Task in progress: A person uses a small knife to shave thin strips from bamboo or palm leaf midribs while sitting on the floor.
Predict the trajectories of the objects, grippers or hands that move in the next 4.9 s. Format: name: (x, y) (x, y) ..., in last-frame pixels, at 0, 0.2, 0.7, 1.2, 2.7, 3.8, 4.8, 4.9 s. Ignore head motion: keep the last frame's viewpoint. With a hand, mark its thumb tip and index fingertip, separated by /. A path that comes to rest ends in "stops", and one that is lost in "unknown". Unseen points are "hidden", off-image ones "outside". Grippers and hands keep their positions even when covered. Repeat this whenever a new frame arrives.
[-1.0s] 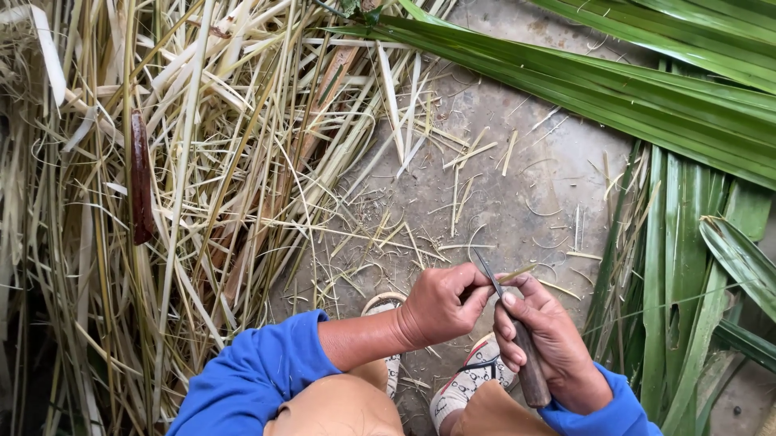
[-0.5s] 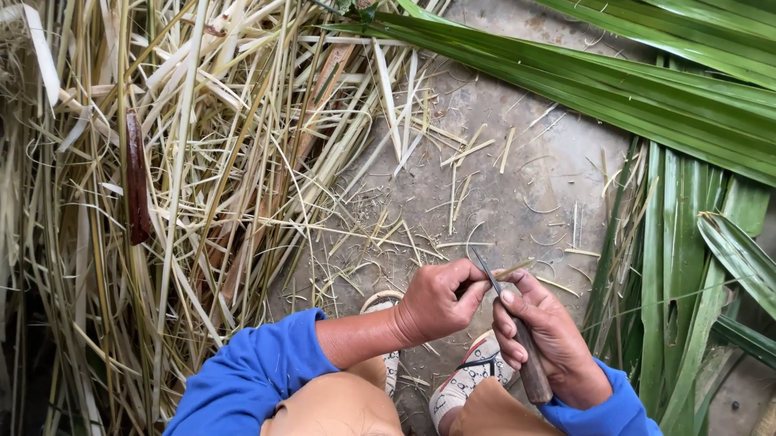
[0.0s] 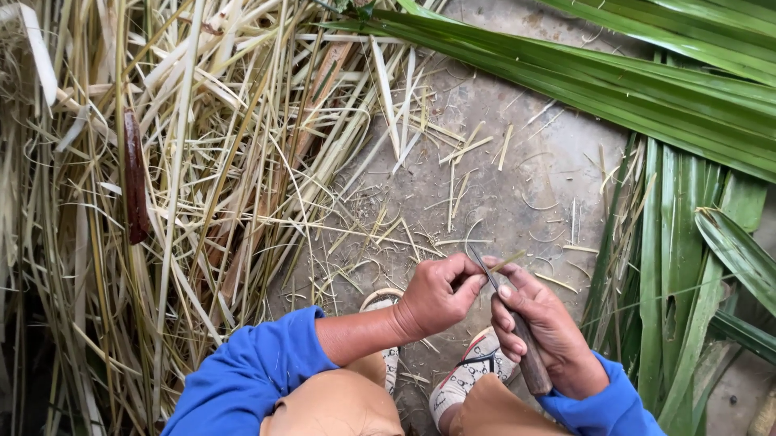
small knife with wooden handle: (512, 316) (513, 315) (519, 307) (524, 257) (477, 247) stops
long thin green bamboo strip: (487, 272) (479, 270) (460, 239) (450, 222) (456, 260) (448, 274) (453, 251) (455, 250)
left hand: (477, 281)/(475, 286) (473, 277)/(474, 279) (455, 247)/(459, 247) (450, 235)/(457, 225) (470, 240)/(480, 232) (489, 208)/(465, 248) (467, 165)/(464, 218) (469, 163)/(467, 213)
right hand: (506, 289)/(489, 263) (506, 290)/(487, 262) (514, 290)/(503, 265) (512, 276)/(535, 240) (494, 267)/(506, 261) (501, 302)/(513, 297) (470, 254)/(474, 240) (467, 252)/(473, 239)

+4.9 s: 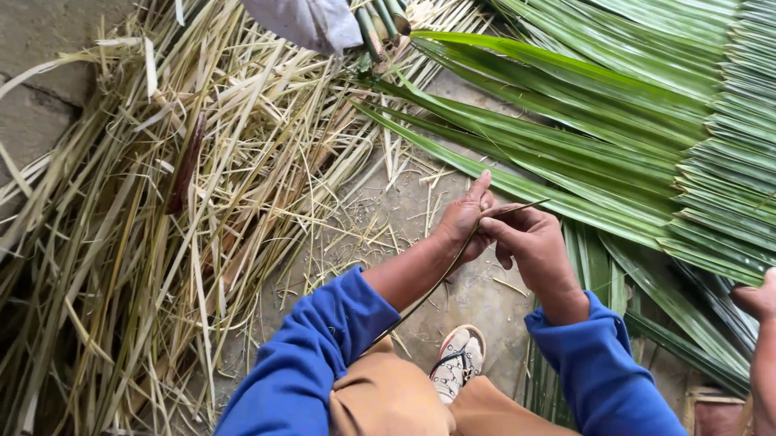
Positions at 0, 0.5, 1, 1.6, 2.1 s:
long thin green bamboo strip: (472, 231) (461, 240) (456, 242) (458, 236) (471, 226)
left hand: (481, 171)/(479, 207) (456, 178)/(459, 211) (468, 187)/(467, 219) (469, 187)/(465, 215) (477, 184)/(477, 209)
right hand: (485, 225)/(487, 218) (468, 242)/(467, 245) (465, 243)/(465, 242) (461, 243)/(463, 241) (475, 229)/(476, 227)

